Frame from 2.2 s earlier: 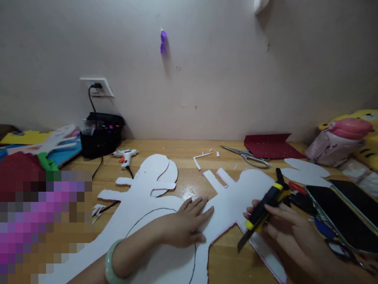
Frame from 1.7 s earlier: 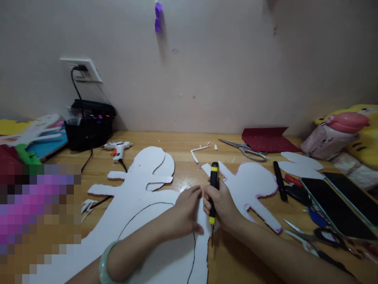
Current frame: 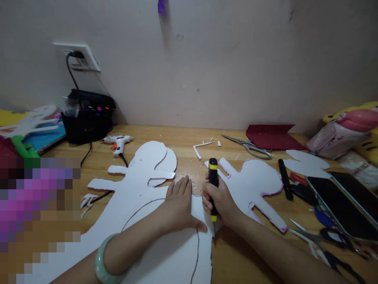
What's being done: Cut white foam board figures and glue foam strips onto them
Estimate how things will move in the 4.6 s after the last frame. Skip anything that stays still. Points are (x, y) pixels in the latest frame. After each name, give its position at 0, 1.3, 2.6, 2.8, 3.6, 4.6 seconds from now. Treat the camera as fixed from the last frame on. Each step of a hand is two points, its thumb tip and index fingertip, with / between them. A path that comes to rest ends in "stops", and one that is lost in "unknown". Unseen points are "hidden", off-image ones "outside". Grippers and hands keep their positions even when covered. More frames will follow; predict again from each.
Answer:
black and yellow utility knife: (213, 189) (214, 189) (242, 196) (244, 197) (245, 199) (248, 200)
right hand: (203, 187)/(207, 179) (203, 192)/(211, 183) (236, 194)/(241, 191) (237, 196)/(241, 191) (234, 202)/(240, 195) (236, 201)/(246, 193)

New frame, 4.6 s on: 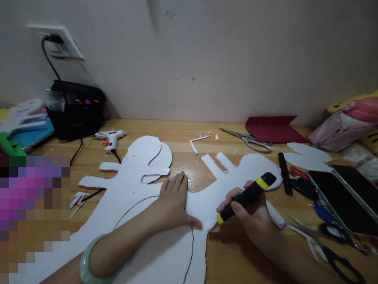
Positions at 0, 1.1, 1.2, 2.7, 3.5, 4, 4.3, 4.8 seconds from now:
right hand: (232, 200)/(243, 190) (224, 198)/(234, 192) (225, 197)/(235, 191) (227, 203)/(245, 196) (236, 193)/(244, 190) (236, 196)/(246, 190) (233, 200)/(245, 194) (237, 190)/(246, 190)

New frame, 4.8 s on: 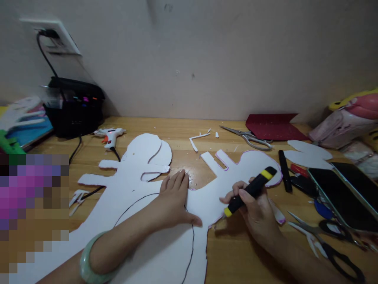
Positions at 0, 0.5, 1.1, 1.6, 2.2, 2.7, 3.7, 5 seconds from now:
black and yellow utility knife: (250, 192) (247, 195) (250, 194) (249, 194) (243, 194) (252, 197) (235, 177) (264, 196)
white foam board figure with drawn black oval: (199, 205) (198, 205) (198, 206) (199, 206) (199, 206) (198, 206) (177, 178) (163, 179)
left hand: (202, 224)/(187, 175) (202, 224)/(188, 175) (201, 224)/(186, 175) (201, 224)/(188, 175) (201, 224)/(187, 175) (201, 224)/(187, 175) (163, 152)/(149, 160) (153, 152)/(138, 158)
right hand: (237, 187)/(246, 187) (234, 192)/(244, 187) (236, 190)/(246, 186) (237, 191)/(246, 186) (230, 188)/(242, 184) (234, 191)/(242, 184) (202, 179)/(209, 176) (222, 223)/(232, 207)

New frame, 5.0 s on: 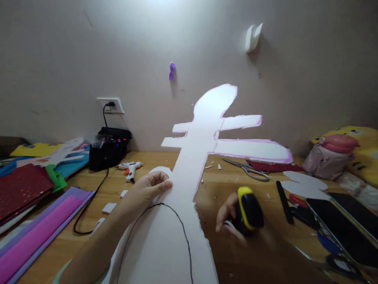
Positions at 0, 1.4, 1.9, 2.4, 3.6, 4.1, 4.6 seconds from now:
black and yellow utility knife: (247, 211) (236, 206) (237, 204) (237, 205) (238, 204) (239, 203) (245, 201)
white foam board figure with drawn black oval: (180, 201) (207, 229) hidden hidden (206, 230) stops
left hand: (176, 181)/(163, 186) (214, 245)/(213, 241) unknown
right hand: (221, 232)/(228, 221) (225, 206)/(232, 204) (226, 201)/(236, 201) (226, 202)/(235, 202) (225, 209)/(232, 202) (227, 208)/(235, 202) (231, 203)/(240, 200)

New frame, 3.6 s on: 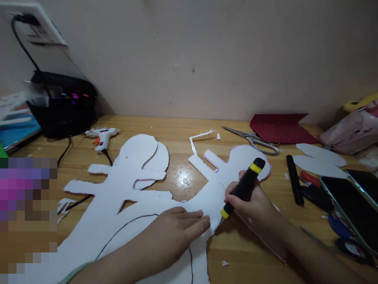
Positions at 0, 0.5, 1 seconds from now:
black and yellow utility knife: (243, 189) (244, 188) (251, 183)
right hand: (224, 195)/(234, 185) (227, 193)/(237, 185) (232, 186)/(244, 181)

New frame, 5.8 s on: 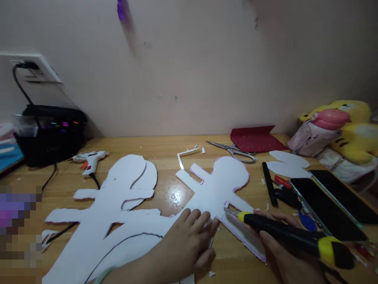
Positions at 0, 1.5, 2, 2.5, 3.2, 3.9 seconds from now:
black and yellow utility knife: (292, 237) hidden hidden hidden (276, 245) (285, 246)

